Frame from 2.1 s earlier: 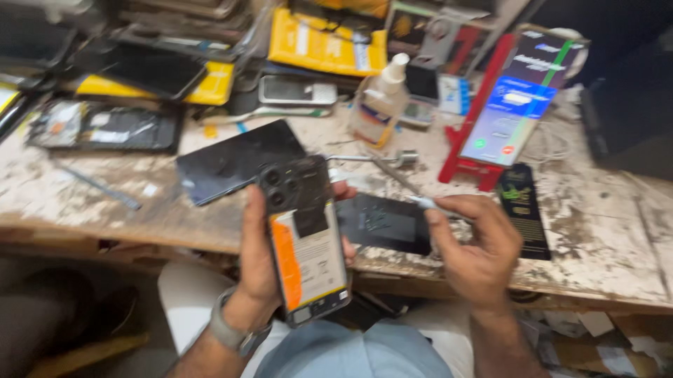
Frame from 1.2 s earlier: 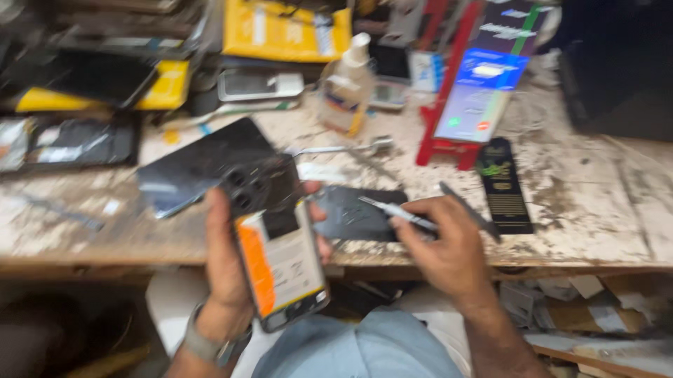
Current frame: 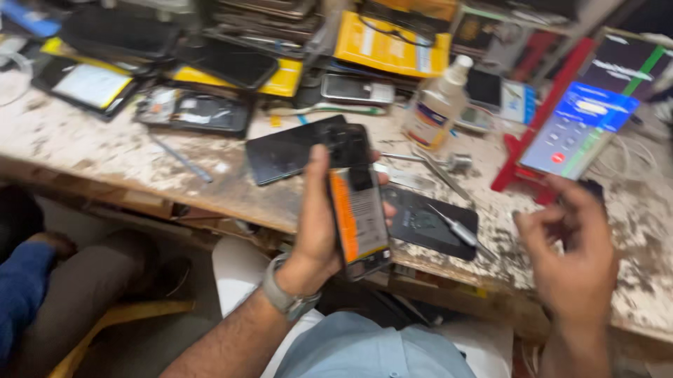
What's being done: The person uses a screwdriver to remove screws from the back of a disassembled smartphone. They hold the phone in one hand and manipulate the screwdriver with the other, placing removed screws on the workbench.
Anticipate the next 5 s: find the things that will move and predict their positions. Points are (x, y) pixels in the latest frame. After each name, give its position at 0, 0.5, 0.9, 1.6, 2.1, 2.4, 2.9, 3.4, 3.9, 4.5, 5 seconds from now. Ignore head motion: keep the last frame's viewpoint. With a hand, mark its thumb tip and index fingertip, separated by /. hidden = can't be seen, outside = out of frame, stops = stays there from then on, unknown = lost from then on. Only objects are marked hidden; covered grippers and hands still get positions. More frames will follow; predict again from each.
opened black smartphone with exposed battery: (355, 202) (398, 186) (390, 198) (397, 198) (327, 213) (320, 215) (315, 208) (309, 206) (332, 215) (370, 252) (391, 259)
silver precision screwdriver: (461, 230) (461, 230) (461, 230) (461, 230) (461, 230) (461, 230) (461, 230) (458, 228) (456, 224) (479, 226) (490, 238)
left hand: (318, 155)/(377, 157) (394, 166)/(389, 136) (392, 190)/(378, 141) (416, 206)/(378, 144) (325, 195)/(329, 159) (322, 200)/(325, 163) (294, 193)/(332, 157) (271, 180)/(336, 158) (282, 168)/(363, 164) (341, 188)/(406, 197) (368, 200)/(430, 221)
right hand: (508, 214)/(542, 176) (398, 268)/(430, 186) (384, 282)/(415, 197) (387, 292)/(410, 206) (487, 186)/(540, 141) (494, 189)/(555, 144) (557, 186)/(576, 179) (478, 246)/(489, 231) (459, 237)/(469, 226) (476, 239)/(486, 229) (477, 251)/(488, 243)

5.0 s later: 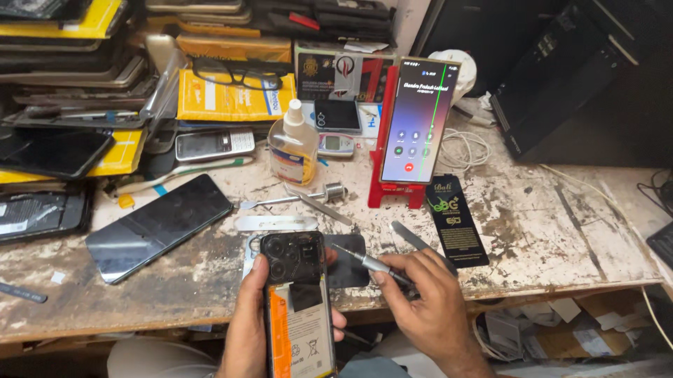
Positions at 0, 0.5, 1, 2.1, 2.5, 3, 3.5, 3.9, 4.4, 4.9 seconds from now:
opened black smartphone with exposed battery: (298, 310) (300, 319) (303, 320) (294, 321) (291, 321) (287, 320) (290, 320) (288, 320) (289, 319) (283, 316)
left hand: (258, 256)/(329, 256) (253, 258)/(330, 256) (256, 261)/(329, 252) (248, 264)/(319, 249) (241, 263)/(317, 247) (232, 256)/(322, 247) (233, 262)/(320, 248) (232, 261)/(316, 245) (231, 257)/(328, 250) (223, 261)/(309, 246)

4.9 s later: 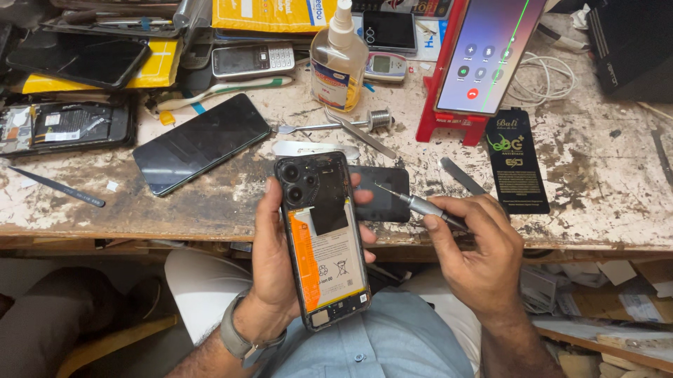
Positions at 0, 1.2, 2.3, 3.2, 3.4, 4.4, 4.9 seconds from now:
opened black smartphone with exposed battery: (323, 240) (328, 247) (324, 246) (322, 247) (316, 248) (326, 254) (346, 250)
silver precision screwdriver: (424, 207) (423, 208) (420, 210) (421, 206) (435, 200) (382, 193) (379, 180)
left hand: (264, 182)/(352, 175) (272, 182)/(361, 175) (269, 183)/(358, 176) (267, 190)/(350, 177) (272, 193)/(346, 187) (305, 201)/(358, 221) (320, 191)/(375, 210)
right hand: (429, 216)/(437, 202) (427, 217)/(437, 203) (424, 220)/(434, 205) (426, 217)/(436, 201) (438, 209)/(450, 186) (389, 207)/(398, 181) (387, 193)/(380, 169)

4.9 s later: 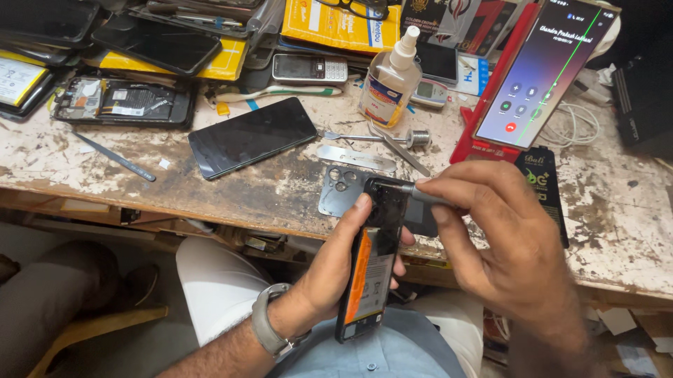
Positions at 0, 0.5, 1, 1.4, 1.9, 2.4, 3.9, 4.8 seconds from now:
opened black smartphone with exposed battery: (373, 258) (375, 255) (373, 257) (374, 254) (371, 251) (368, 248) (345, 239) (346, 240)
silver precision screwdriver: (428, 194) (429, 186) (432, 188) (433, 180) (423, 173) (432, 164) (445, 184) (449, 183)
left hand: (358, 199)/(405, 224) (360, 194)/(409, 209) (357, 193)/(409, 207) (356, 190)/(411, 203) (352, 188)/(407, 201) (346, 184)/(406, 200) (291, 178)/(384, 170) (290, 178)/(377, 166)
right hand: (432, 208)/(432, 184) (434, 188)/(429, 154) (433, 200)/(428, 170) (432, 193)/(437, 163) (424, 178)/(431, 144) (435, 169)/(449, 145) (452, 189)/(466, 172) (455, 188)/(471, 174)

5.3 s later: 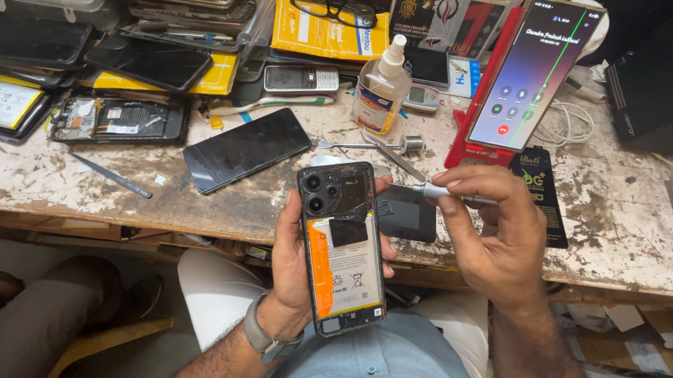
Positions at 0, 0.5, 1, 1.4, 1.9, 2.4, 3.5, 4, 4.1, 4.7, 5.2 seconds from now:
opened black smartphone with exposed battery: (342, 249) (338, 250) (343, 253) (345, 255) (344, 254) (341, 254) (336, 251) (336, 214) (338, 198) (296, 186) (302, 187)
silver precision screwdriver: (437, 192) (432, 189) (418, 189) (417, 186) (417, 187) (415, 181) (411, 184) (373, 260) (364, 225) (431, 193) (428, 188)
left hand: (284, 188)/(372, 171) (294, 195)/(368, 184) (304, 200)/(371, 189) (311, 202)/(373, 196) (312, 204)/(369, 196) (306, 203)/(364, 196) (307, 208)/(364, 200) (272, 172)/(349, 148) (280, 182)/(361, 157) (243, 172)/(333, 156) (248, 167)/(339, 158)
right hand: (445, 197)/(460, 184) (438, 201)/(457, 184) (418, 201)/(432, 190) (417, 198)/(415, 169) (417, 190)/(417, 166) (412, 192)/(413, 165) (405, 191)/(407, 170) (371, 266)/(395, 280) (370, 253)/(393, 254) (427, 194)/(437, 178) (423, 191)/(432, 174)

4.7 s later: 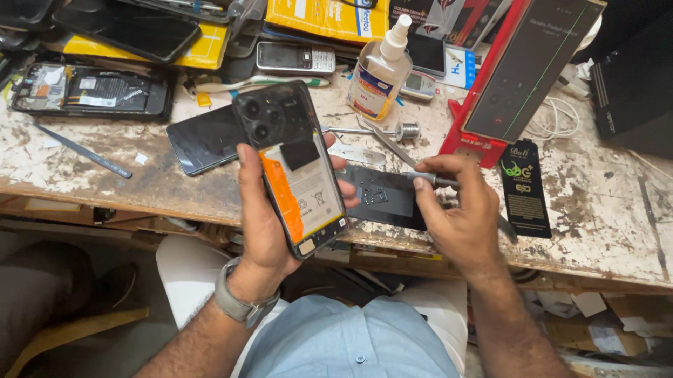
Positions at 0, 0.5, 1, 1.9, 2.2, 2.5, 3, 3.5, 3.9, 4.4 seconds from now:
opened black smartphone with exposed battery: (291, 169) (297, 170) (304, 173) (327, 182) (327, 180) (326, 181) (328, 183) (326, 180) stops
silver precision screwdriver: (426, 180) (422, 175) (428, 172) (403, 159) (401, 160) (398, 161) (393, 154) (387, 153) stops
left hand: (236, 151)/(329, 139) (242, 147)/(335, 142) (253, 145)/(344, 148) (279, 151)/(356, 159) (279, 151)/(355, 158) (281, 153)/(355, 158) (286, 154)/(356, 160) (282, 152)/(354, 159) stops
right hand: (421, 181)/(432, 165) (417, 178)/(428, 161) (427, 179)/(457, 162) (401, 166)/(428, 142) (397, 168)/(424, 143) (393, 167)/(415, 147) (391, 160)/(392, 134) (392, 165)/(385, 138) (386, 153)/(384, 132) (387, 163)/(381, 135)

